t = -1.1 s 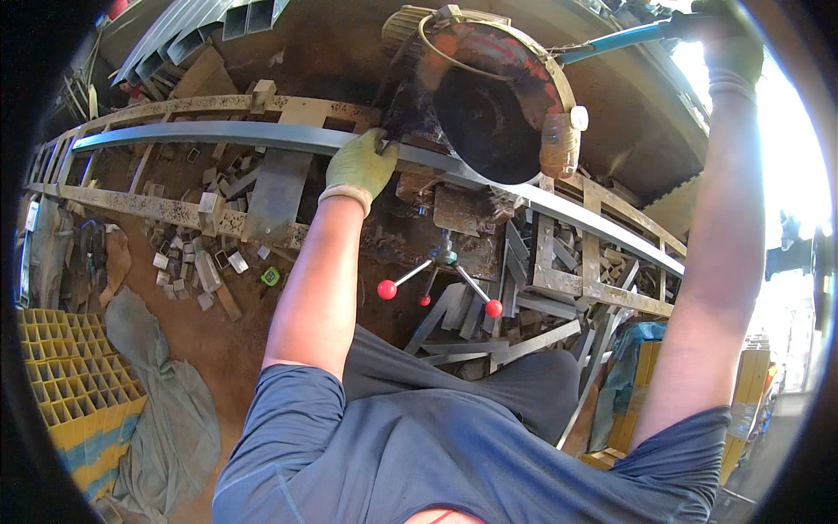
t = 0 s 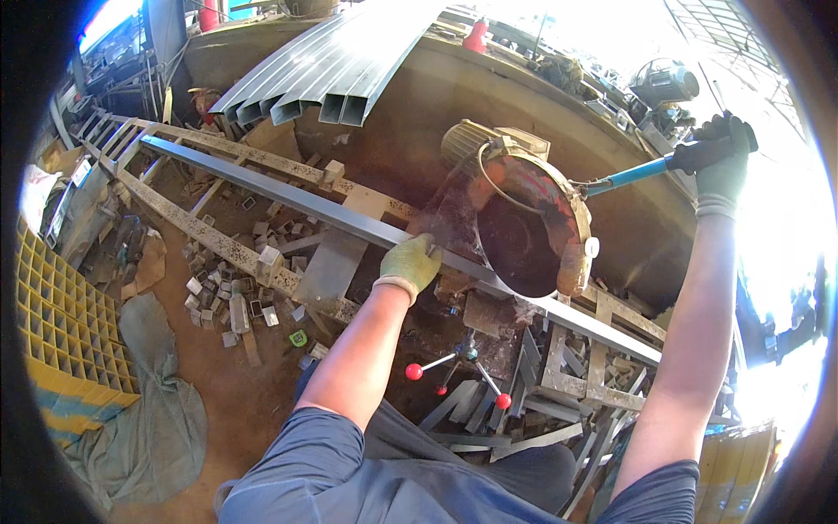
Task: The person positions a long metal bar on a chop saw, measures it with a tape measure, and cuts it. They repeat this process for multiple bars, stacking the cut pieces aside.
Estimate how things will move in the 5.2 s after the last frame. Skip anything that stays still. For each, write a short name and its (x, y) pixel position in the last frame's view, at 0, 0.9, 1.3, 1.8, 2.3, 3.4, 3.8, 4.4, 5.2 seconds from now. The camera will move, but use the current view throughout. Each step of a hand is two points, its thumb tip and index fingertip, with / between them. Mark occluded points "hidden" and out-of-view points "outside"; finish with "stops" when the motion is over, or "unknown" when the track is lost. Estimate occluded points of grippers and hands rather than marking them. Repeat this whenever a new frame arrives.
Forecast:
chop saw head with blue handle: (526, 203) (526, 200) (527, 200) (528, 200) (527, 204) (538, 212) (534, 209) (537, 213) (529, 220)
right hand: (728, 119)/(722, 116) (728, 126)/(720, 125) (738, 132)/(726, 129) (726, 142)/(717, 149) (730, 144)/(725, 149) (744, 179)/(740, 175) (746, 194)/(740, 188) (749, 218)/(742, 209) (748, 237)/(738, 225)

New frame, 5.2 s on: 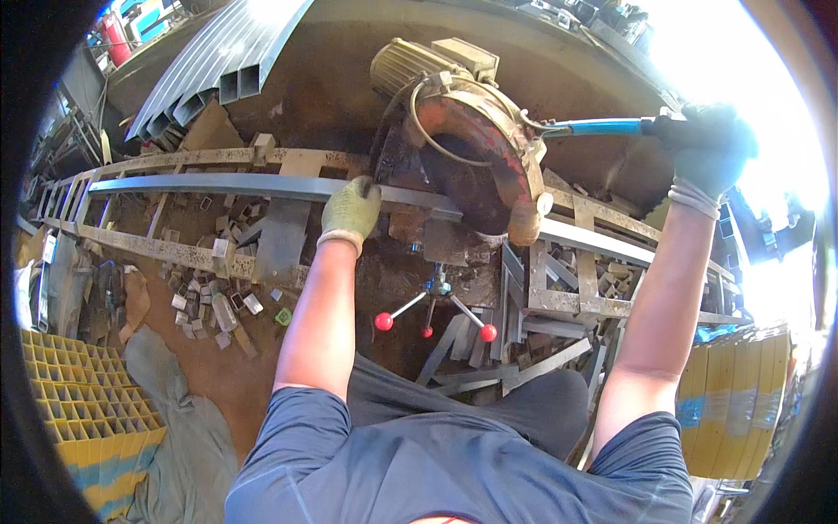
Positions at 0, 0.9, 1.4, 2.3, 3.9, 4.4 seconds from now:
chop saw head with blue handle: (469, 134) (474, 128) (473, 129) (463, 131) hidden (448, 85)
right hand: (729, 119)/(715, 105) (737, 130)/(727, 114) (736, 132)/(724, 113) (729, 144)/(714, 137) unknown

